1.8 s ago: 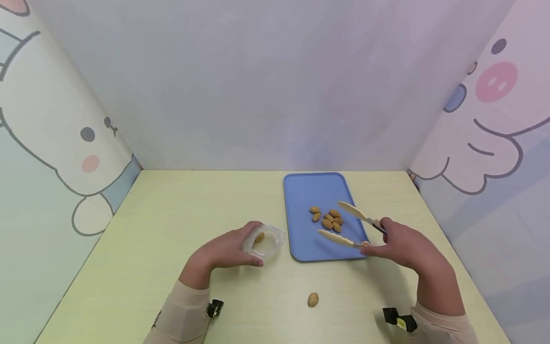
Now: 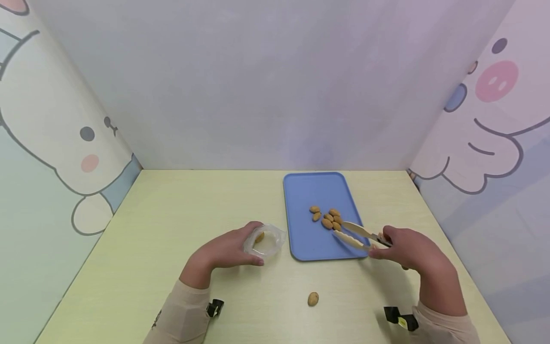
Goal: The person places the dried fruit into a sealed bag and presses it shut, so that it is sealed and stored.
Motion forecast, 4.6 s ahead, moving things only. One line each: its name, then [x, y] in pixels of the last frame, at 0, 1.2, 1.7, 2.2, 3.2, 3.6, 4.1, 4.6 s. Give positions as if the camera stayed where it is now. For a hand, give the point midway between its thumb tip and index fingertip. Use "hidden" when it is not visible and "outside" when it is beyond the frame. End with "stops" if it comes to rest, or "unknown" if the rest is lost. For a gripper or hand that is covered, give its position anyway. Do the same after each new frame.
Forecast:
cream-tipped metal tongs: [366, 240] [365, 235] [361, 229] [358, 225] [342, 227] [333, 232] [325, 239] [316, 244]
brown almond: [337, 226] [337, 222] [332, 215] [328, 209] [309, 211] [297, 218] [284, 226] [275, 234]
right hand: [382, 257] [379, 251] [376, 244] [373, 241] [358, 242] [347, 247] [335, 252] [327, 257]

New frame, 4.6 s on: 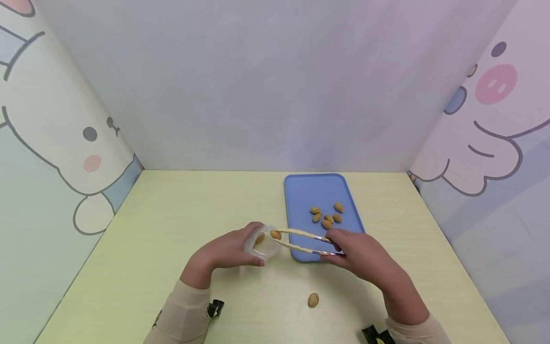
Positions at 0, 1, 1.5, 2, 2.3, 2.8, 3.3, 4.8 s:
cream-tipped metal tongs: [316, 245] [321, 238] [335, 230] [347, 226] [350, 226] [352, 234] stops
brown almond: [276, 234] [258, 244] stops
right hand: [327, 258] [333, 252] [348, 245] [357, 238] [360, 237] [363, 247] stops

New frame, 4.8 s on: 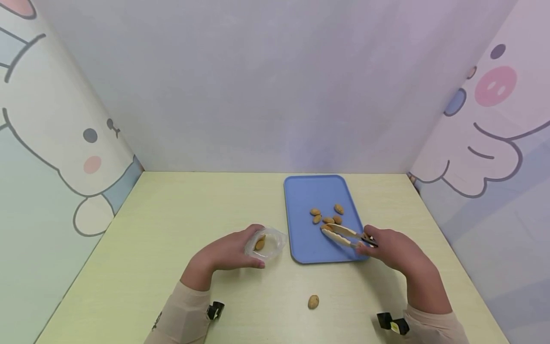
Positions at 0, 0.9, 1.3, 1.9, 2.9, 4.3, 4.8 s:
cream-tipped metal tongs: [353, 239] [349, 234] [346, 233] [333, 235] [317, 245] [331, 232] [349, 224]
brown almond: [327, 228] [319, 221] [315, 220] [300, 223] [280, 235] hidden hidden
right hand: [366, 251] [363, 247] [360, 248] [347, 250] [328, 258] [341, 242] [359, 232]

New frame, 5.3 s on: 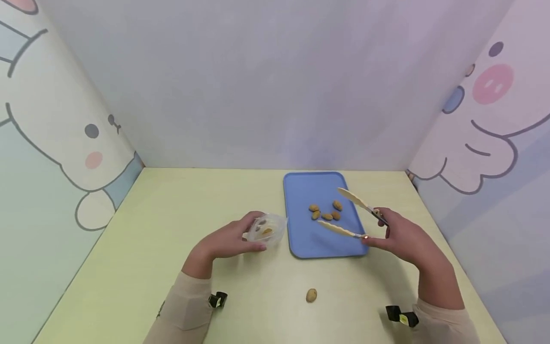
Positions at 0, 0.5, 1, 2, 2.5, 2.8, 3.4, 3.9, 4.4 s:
brown almond: [336, 215] [336, 215] [336, 215] [335, 214] [335, 212] [334, 211] [329, 211] [326, 212] [315, 213]

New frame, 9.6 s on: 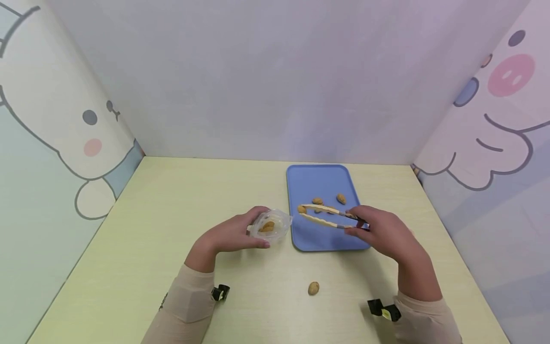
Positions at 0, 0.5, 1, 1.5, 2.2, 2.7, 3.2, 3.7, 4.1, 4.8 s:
cream-tipped metal tongs: [339, 220] [327, 222] [319, 228] [313, 231] [311, 231] [313, 232] [314, 233] [332, 228] [355, 213] [369, 214]
brown almond: [302, 209] [287, 213] [278, 223] [274, 227] [272, 228] [278, 231] stops
right hand: [348, 230] [336, 231] [328, 236] [320, 238] [319, 236] [322, 236] [323, 237] [343, 234] [365, 221] [379, 223]

